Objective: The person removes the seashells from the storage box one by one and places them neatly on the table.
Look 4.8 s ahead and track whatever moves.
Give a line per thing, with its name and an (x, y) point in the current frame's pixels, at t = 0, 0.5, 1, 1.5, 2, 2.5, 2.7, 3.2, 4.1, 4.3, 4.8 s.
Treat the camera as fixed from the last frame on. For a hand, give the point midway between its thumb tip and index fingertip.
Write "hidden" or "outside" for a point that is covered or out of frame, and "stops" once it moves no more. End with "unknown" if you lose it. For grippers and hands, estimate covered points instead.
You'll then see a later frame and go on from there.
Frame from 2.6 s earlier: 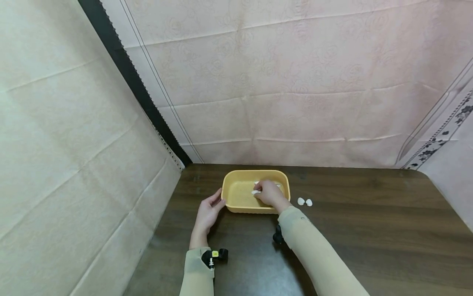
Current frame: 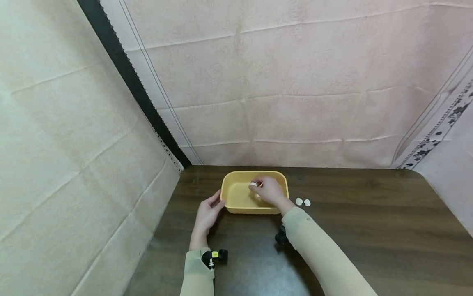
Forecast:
white seashell: (253, 184) (261, 184) (279, 182) (301, 188) (314, 195) (320, 200) stops
right hand: (248, 185) (256, 184) (275, 181) (296, 187) (309, 195) (314, 200) (314, 199) (313, 198) (314, 201) stops

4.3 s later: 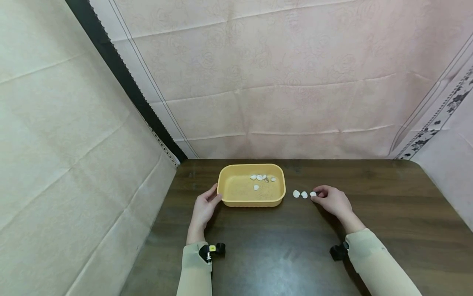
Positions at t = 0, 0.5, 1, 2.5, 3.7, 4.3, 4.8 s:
right hand: (311, 195) (311, 195) (312, 194) (313, 183) (256, 177) stops

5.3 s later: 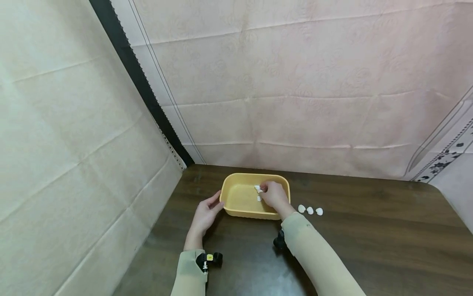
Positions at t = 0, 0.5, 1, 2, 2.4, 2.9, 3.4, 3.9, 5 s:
white seashell: (260, 191) (258, 191) (258, 191) (260, 183) (258, 182) (257, 182) (264, 179) (278, 183) (313, 192)
right hand: (258, 190) (258, 192) (258, 192) (257, 185) (256, 183) (256, 181) (262, 180) (275, 186) (308, 192)

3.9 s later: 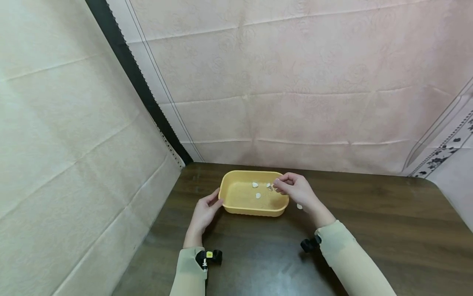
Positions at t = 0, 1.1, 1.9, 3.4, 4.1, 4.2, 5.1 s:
white seashell: (276, 180) (312, 189) (327, 207) stops
right hand: (274, 183) (307, 189) (322, 208) (323, 209) (324, 209) (324, 209) (326, 205)

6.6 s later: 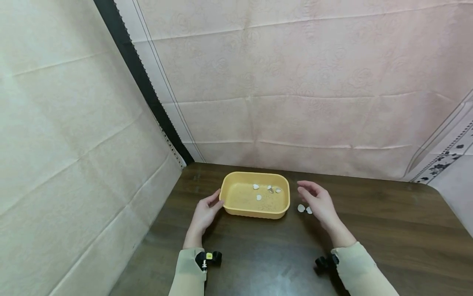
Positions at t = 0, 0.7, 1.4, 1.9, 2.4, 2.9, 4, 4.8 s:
right hand: (297, 185) (267, 187) (259, 192) (254, 184) (252, 186) (251, 188) (254, 190) (254, 192)

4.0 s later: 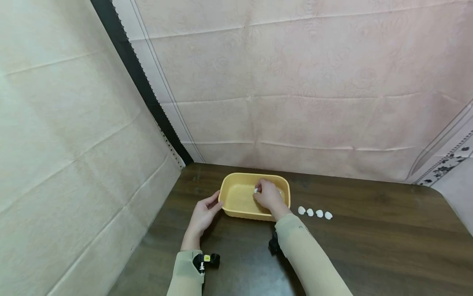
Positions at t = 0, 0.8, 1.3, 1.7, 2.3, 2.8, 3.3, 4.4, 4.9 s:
white seashell: (256, 191) (256, 192) (256, 192) (254, 186) (258, 178) (296, 186) (324, 201) (338, 215) (339, 217)
right hand: (254, 192) (254, 193) (252, 193) (251, 187) (255, 178) (292, 185) (319, 199) (333, 216) (334, 217)

